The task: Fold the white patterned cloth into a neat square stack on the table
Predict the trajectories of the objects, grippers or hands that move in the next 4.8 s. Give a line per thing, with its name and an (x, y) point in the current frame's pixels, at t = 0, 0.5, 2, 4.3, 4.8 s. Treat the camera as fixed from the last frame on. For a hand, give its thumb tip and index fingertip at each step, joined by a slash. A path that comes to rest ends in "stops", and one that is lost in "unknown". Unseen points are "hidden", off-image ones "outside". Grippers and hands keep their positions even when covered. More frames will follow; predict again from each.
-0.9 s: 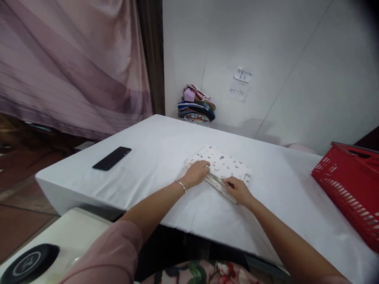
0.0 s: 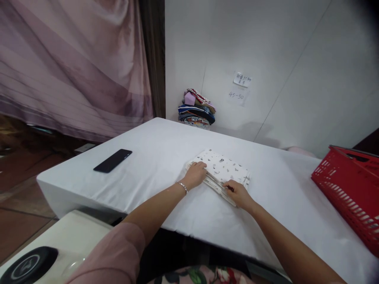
white patterned folded cloth: (220, 172) (220, 172) (219, 172) (220, 180) (223, 177)
left hand: (205, 174)/(205, 177) (200, 173)/(201, 177) (195, 160)/(193, 157) (205, 167)/(200, 161) (212, 183)/(211, 176)
right hand: (227, 189)/(222, 188) (225, 191)/(219, 184) (243, 186)/(247, 178) (245, 169)/(247, 167) (253, 188)/(253, 181)

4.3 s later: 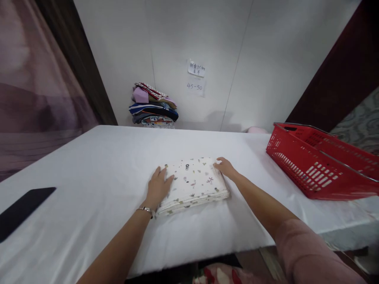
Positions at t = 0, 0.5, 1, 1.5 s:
left hand: (172, 176)/(166, 169) (182, 192)/(180, 184) (190, 201)/(191, 195) (223, 191)/(220, 194)
right hand: (215, 164)/(216, 161) (224, 181)/(223, 174) (228, 191)/(227, 180) (229, 193)/(226, 180)

